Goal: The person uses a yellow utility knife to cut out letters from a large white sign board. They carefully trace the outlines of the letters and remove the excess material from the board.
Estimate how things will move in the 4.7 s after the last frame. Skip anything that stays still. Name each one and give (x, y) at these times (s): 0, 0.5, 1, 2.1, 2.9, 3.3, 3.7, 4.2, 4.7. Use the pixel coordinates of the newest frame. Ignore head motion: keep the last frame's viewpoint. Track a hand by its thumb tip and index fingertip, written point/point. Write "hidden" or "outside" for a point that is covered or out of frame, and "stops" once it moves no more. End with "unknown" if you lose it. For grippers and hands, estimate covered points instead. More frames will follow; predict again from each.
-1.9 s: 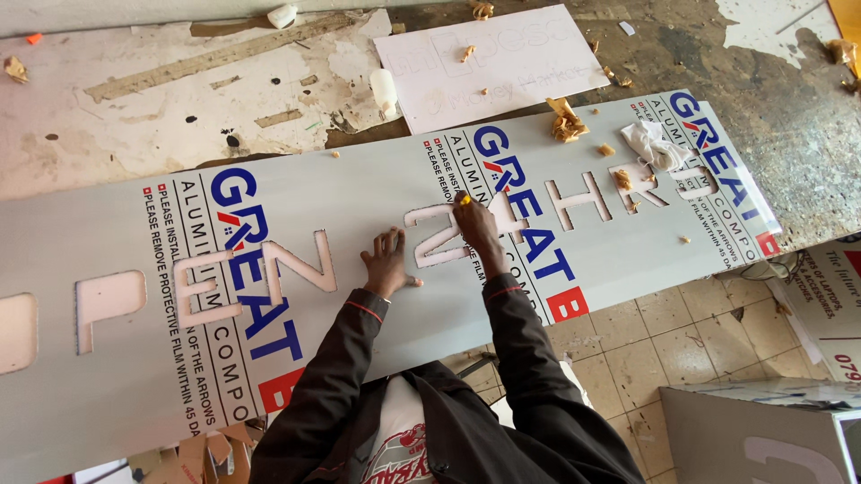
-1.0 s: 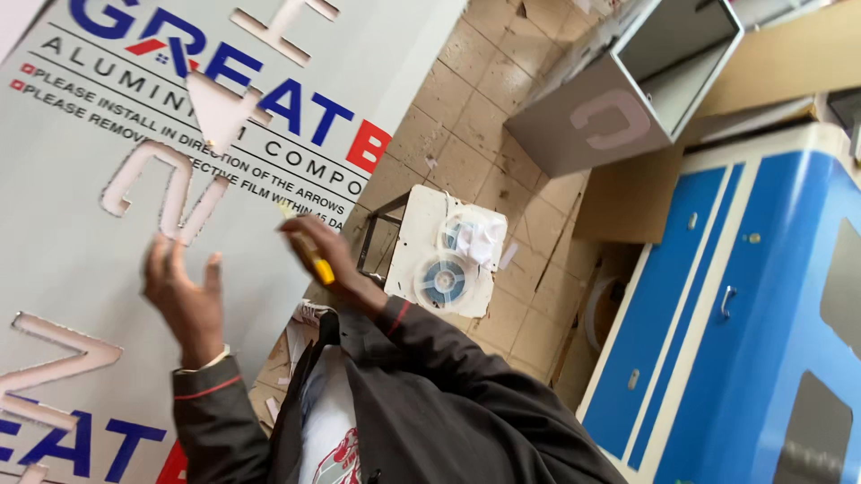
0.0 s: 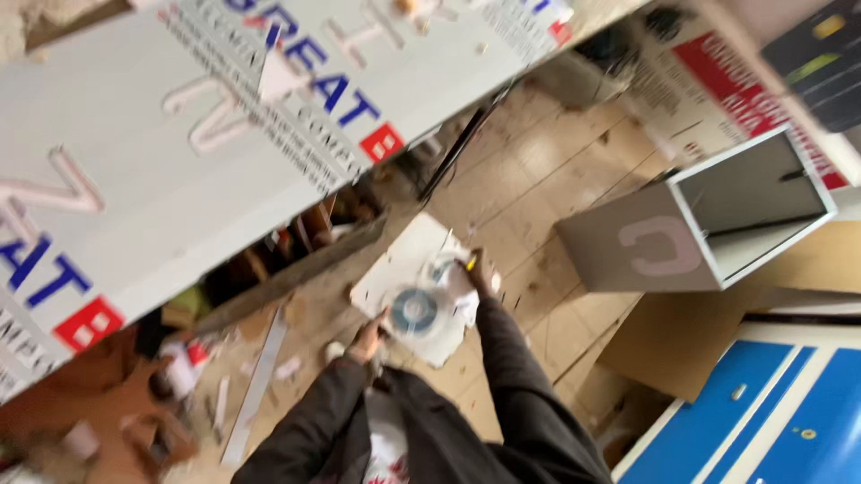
yellow utility knife: (472, 262) (375, 287) (347, 295) (391, 91) (302, 10) (285, 64) (294, 59) (298, 21) (300, 15)
white-topped stool: (420, 289) (307, 322) (246, 367) (184, 224) stops
left hand: (394, 301)/(390, 311) (271, 342)/(265, 365) (178, 375)/(136, 411) (274, 70)/(275, 71) (285, 128)/(264, 86) (285, 122)/(269, 82) (285, 117)/(269, 81) (284, 128)/(265, 83) (280, 124)/(266, 83)
right hand: (452, 260)/(472, 250) (358, 287)/(374, 270) (328, 293)/(329, 287) (365, 93)/(358, 100) (284, 19)/(287, 23) (268, 73)/(273, 76) (277, 76)/(280, 82) (281, 42)/(282, 44) (289, 21)/(307, 41)

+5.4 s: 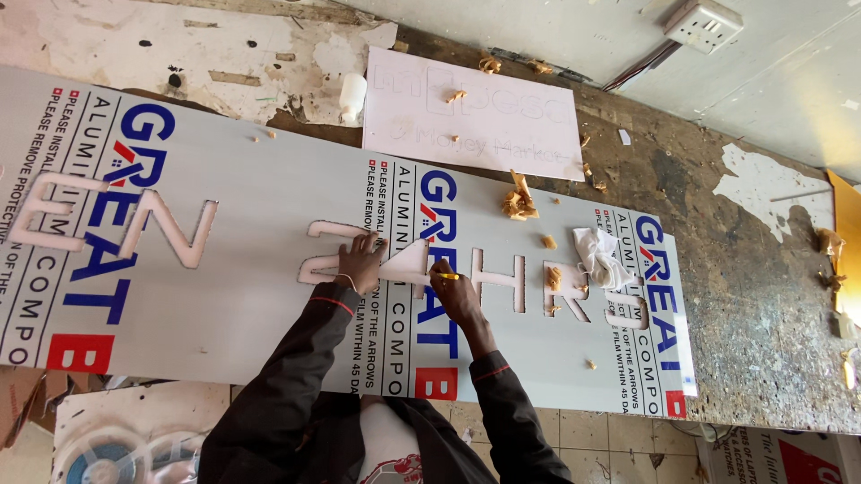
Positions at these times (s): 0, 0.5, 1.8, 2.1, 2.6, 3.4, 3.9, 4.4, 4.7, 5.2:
yellow utility knife: (447, 276) (453, 276) (447, 266) (447, 268) (442, 273) (440, 257) (422, 256) (433, 260) (449, 258) (411, 258)
right hand: (431, 274)/(432, 274) (432, 274)/(433, 276) (425, 273)/(435, 281) (426, 273)/(435, 280) (419, 279)/(433, 287) (419, 266)/(421, 276) (394, 262)/(398, 271) (409, 265)/(413, 274) (425, 269)/(432, 278) (389, 265)/(402, 285)

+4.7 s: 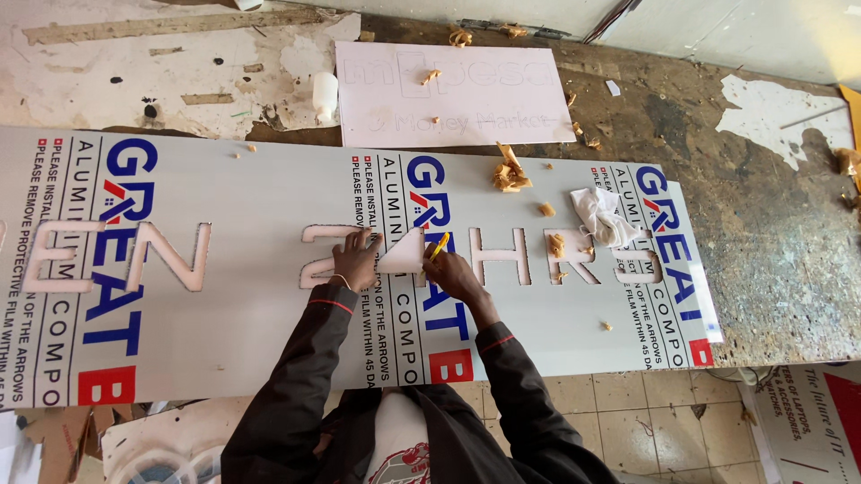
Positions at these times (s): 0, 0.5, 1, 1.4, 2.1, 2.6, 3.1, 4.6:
yellow utility knife: (439, 246) (400, 252) (417, 256) (420, 260) (431, 264) (437, 264) (436, 263) (518, 247)
left hand: (378, 286)/(381, 235) (376, 285)/(380, 235) (379, 277)/(378, 233) (257, 244)/(287, 219) (185, 246)/(230, 223) (141, 232)/(151, 227) (52, 278)/(43, 252) (446, 258)/(433, 214)
right hand: (415, 261)/(426, 268) (378, 262)/(395, 280) (403, 253)/(394, 256) (401, 251)/(393, 254) (409, 253)/(397, 254) (414, 253)/(400, 254) (414, 251)/(404, 250) (495, 244)/(493, 241)

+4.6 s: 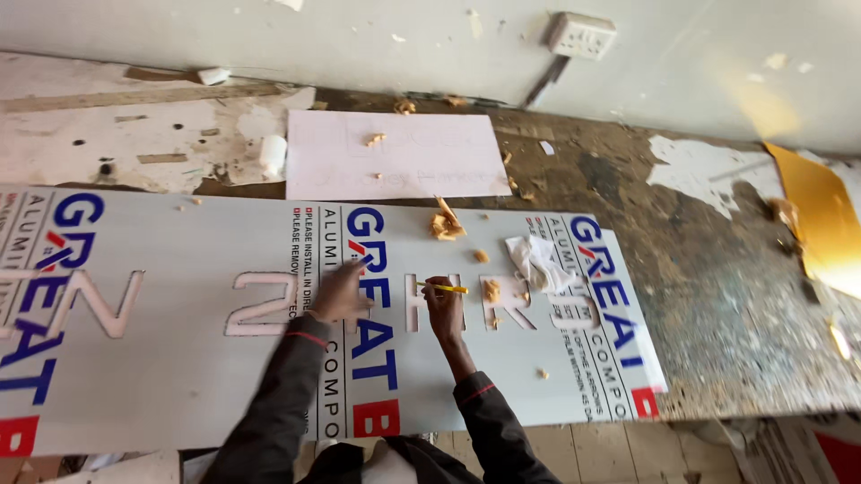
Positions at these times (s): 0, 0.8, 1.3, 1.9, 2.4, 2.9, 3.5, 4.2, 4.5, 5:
yellow utility knife: (449, 288) (429, 284) (431, 321) (428, 287) (438, 267) (432, 263) (440, 280) (456, 277) (466, 277) (474, 279)
left hand: (384, 301)/(371, 258) (400, 330)/(405, 275) stops
right hand: (426, 285)/(426, 282) (412, 283)/(413, 283) (413, 327)/(415, 326) (417, 304)/(424, 306) (416, 271)/(419, 273) (416, 267)/(425, 273) (421, 284)/(430, 297) (438, 288)/(442, 291) (448, 287)/(449, 290) (457, 290)/(460, 291)

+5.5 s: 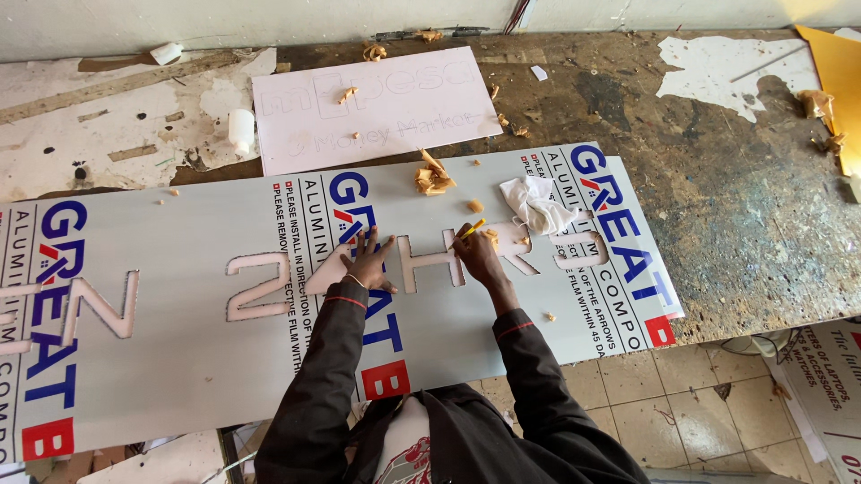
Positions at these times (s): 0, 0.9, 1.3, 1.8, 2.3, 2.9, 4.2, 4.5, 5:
yellow utility knife: (471, 230) (464, 220) (469, 257) (464, 251) (456, 239) (436, 244) (437, 244) (426, 247) (476, 263)
right hand: (453, 241)/(454, 243) (450, 227)/(459, 235) (458, 269)/(469, 276) (453, 267)/(455, 271) (439, 256)/(445, 260) (413, 259)/(424, 263) (420, 259)/(426, 259) (408, 258)/(420, 263) (448, 264)/(440, 264)

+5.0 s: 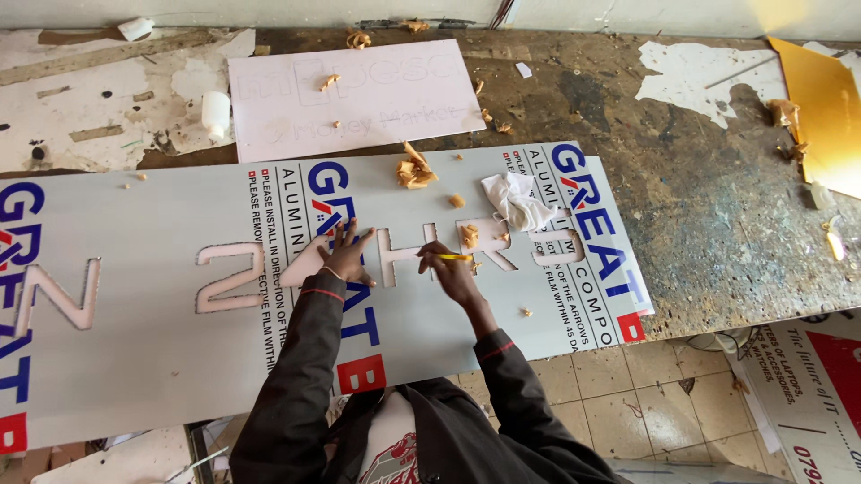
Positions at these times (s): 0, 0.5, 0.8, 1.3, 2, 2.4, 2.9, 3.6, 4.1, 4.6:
yellow utility knife: (452, 257) (529, 253) (538, 239) (540, 316) (410, 265) (575, 188) (567, 200) (589, 179) (532, 358) (552, 310)
crumpled white cloth: (518, 202) (522, 197) (510, 195) (457, 301) (343, 246) (619, 185) (543, 185) (591, 153) (465, 305) (560, 232)
left hand: (377, 288)/(374, 229) (375, 289)/(373, 230) (382, 274)/(372, 228) (433, 246)/(427, 227) (455, 280)/(427, 258) (454, 290)/(428, 262) (452, 293)/(421, 265) (454, 289)/(424, 263) (433, 297)/(418, 264) (444, 298)/(425, 260)
right hand: (424, 257)/(416, 257) (514, 224)/(527, 215) (529, 215)/(534, 206) (502, 306)/(505, 311) (390, 241)/(383, 237) (583, 162)/(584, 166) (573, 190)/(569, 187) (594, 172)/(594, 158) (514, 326)/(504, 316) (560, 266)/(552, 265)

